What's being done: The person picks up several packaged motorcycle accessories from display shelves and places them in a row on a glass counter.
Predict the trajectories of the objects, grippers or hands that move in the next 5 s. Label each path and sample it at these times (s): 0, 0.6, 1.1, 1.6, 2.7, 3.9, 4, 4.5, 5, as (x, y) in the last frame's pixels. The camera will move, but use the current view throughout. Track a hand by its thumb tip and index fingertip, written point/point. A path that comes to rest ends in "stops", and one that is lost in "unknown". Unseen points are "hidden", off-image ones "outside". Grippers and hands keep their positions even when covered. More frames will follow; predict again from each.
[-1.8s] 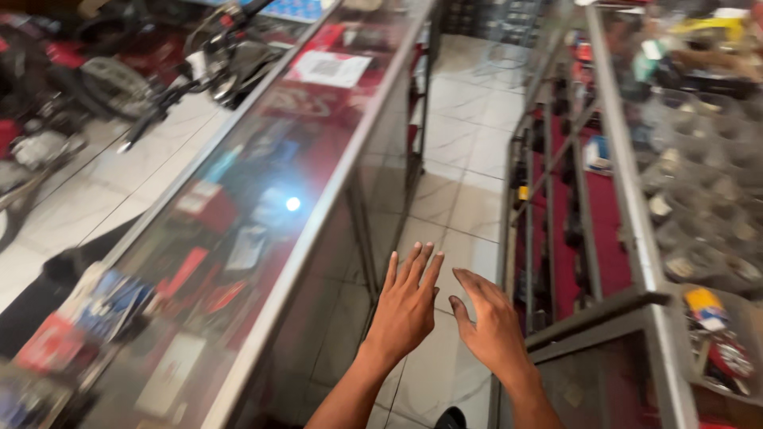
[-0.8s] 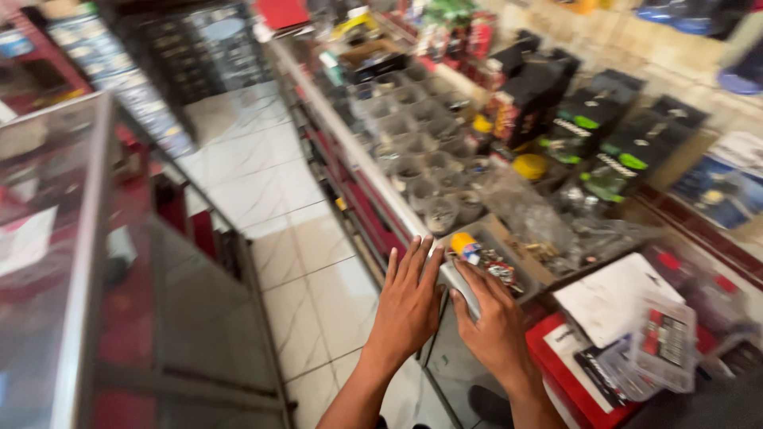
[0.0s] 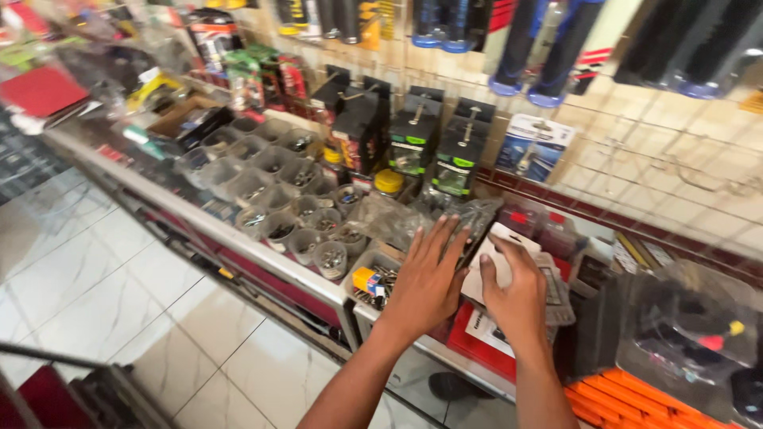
blue and white Neolux LED bulb pack: (531, 149) (531, 149) (531, 149) (517, 148) (503, 175) (376, 298) (361, 315) outside outside
left hand: (463, 273)/(465, 229) (499, 169)/(497, 150) (488, 150)/(491, 131) (501, 157)/(493, 131) (497, 166)/(478, 154) (358, 299)/(375, 306) (345, 321)/(365, 329) outside outside
right hand: (486, 257)/(492, 235) (508, 196)/(521, 172) (508, 175)/(549, 152) (506, 177)/(550, 154) (509, 196)/(522, 174) (395, 311)/(387, 289) (381, 328)/(372, 307) outside/(264, 418) outside

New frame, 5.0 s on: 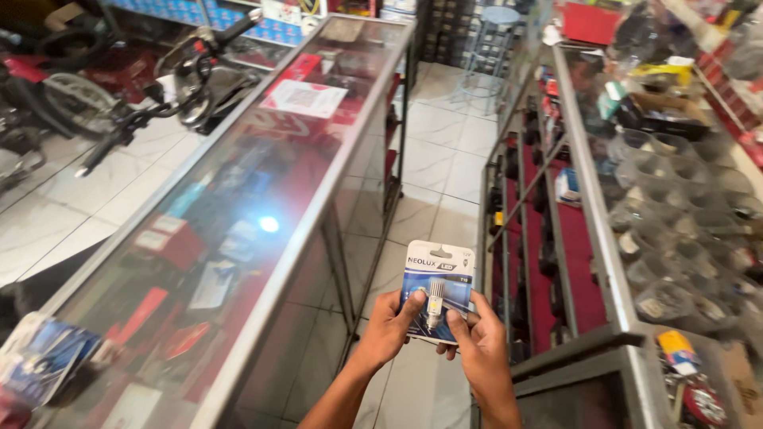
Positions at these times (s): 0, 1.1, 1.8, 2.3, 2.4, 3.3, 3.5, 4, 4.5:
blue and white Neolux LED bulb pack: (436, 293) (202, 288) (153, 306) (69, 310) (59, 316) (30, 335) stops
left hand: (420, 292)/(430, 312) (185, 302)/(214, 301) (139, 319)/(157, 322) (51, 343)/(23, 350) (45, 347)/(17, 349) (63, 349)/(11, 343) (63, 350)/(11, 343) (61, 348)/(6, 342) (56, 349)/(1, 343)
right hand: (449, 312)/(448, 293) (227, 290)/(224, 280) (189, 299)/(175, 296) (114, 298)/(95, 290) (101, 301)/(85, 293) (67, 316)/(65, 312) (62, 317)/(66, 310) (65, 318)/(72, 306) (66, 309)/(73, 288)

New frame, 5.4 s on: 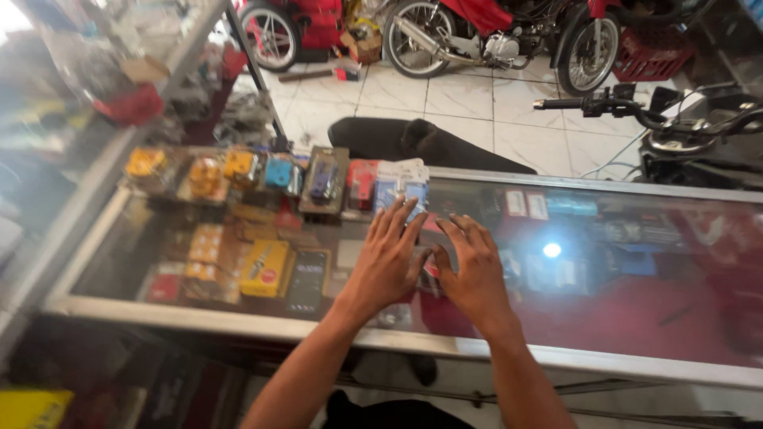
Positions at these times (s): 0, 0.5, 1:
left hand: (427, 254)/(423, 214) (450, 284)/(457, 245) (448, 349)/(469, 311)
right hand: (435, 248)/(441, 223) (462, 283)/(468, 257) (463, 357)/(481, 334)

